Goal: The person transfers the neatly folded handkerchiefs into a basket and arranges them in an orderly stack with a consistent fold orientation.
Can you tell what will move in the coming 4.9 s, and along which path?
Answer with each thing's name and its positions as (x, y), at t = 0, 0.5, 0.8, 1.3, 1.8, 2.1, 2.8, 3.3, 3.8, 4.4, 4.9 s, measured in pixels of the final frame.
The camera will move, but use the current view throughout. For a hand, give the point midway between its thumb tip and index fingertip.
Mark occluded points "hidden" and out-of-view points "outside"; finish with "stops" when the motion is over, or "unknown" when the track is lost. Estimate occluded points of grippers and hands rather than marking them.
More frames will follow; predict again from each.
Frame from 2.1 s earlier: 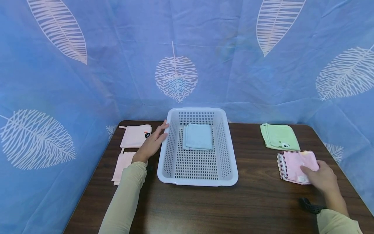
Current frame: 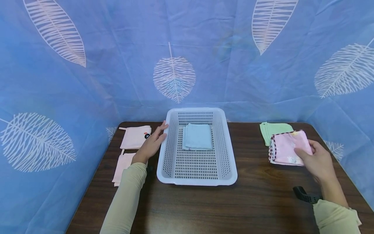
pink handkerchief with striped trim: (290, 148) (288, 146) (284, 143) (277, 137) (272, 133) (270, 130) (263, 127) (257, 126) (248, 126) (239, 125) (231, 124)
right hand: (306, 145) (302, 141) (297, 139) (290, 132) (285, 128) (283, 126) (275, 123) (268, 122) (260, 121) (250, 121) (242, 118)

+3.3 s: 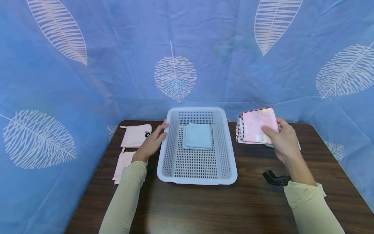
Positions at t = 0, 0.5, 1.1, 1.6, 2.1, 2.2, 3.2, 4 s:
pink handkerchief with striped trim: (258, 126) (249, 126) (239, 125) (231, 123) (225, 121) (223, 121) (209, 117) (203, 115)
right hand: (269, 122) (260, 121) (250, 120) (242, 118) (236, 116) (234, 115) (221, 112) (214, 109)

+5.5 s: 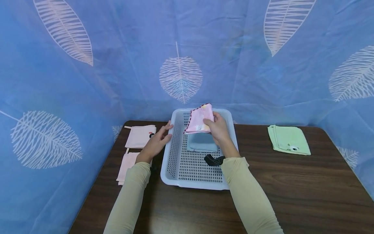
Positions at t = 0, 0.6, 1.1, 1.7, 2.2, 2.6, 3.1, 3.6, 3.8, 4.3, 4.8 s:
pink handkerchief with striped trim: (200, 120) (200, 122) (198, 125) (198, 130) (200, 133) (201, 135) stops
right hand: (211, 115) (211, 117) (209, 122) (207, 126) (209, 130) (213, 130) (216, 128) (210, 127) (209, 121) (212, 113) (214, 113)

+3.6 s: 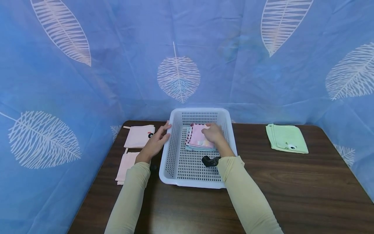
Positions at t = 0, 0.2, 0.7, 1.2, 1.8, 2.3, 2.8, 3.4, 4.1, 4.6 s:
right hand: (209, 126) (207, 120) (210, 112) (212, 112) (216, 113) (225, 113) (235, 114) (246, 117) (260, 120) (270, 122)

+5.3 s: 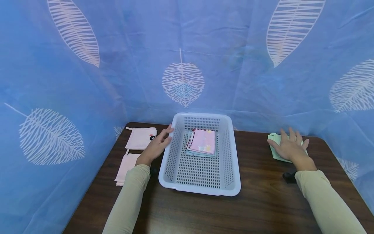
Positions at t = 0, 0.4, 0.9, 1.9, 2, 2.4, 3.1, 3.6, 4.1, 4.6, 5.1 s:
light green handkerchief: (288, 148) (288, 148) (288, 148) (288, 148) (288, 148) (288, 148) (288, 149) (288, 148) (288, 146) (286, 143) (286, 138)
right hand: (280, 134) (289, 138) (294, 141) (299, 145) (299, 145) (301, 149) (301, 149) (302, 149) (306, 144) (302, 141) (301, 136)

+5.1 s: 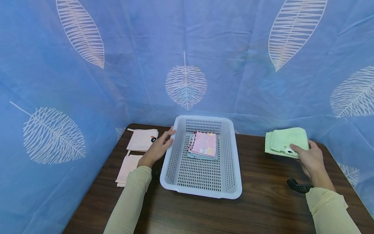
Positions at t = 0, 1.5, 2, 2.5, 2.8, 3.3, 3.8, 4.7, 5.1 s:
light green handkerchief: (288, 142) (275, 131) (268, 128) (260, 127) (256, 127) (248, 127) (237, 125) (221, 125) (215, 124)
right hand: (303, 140) (288, 128) (282, 126) (274, 124) (268, 125) (260, 125) (249, 123) (233, 123) (228, 122)

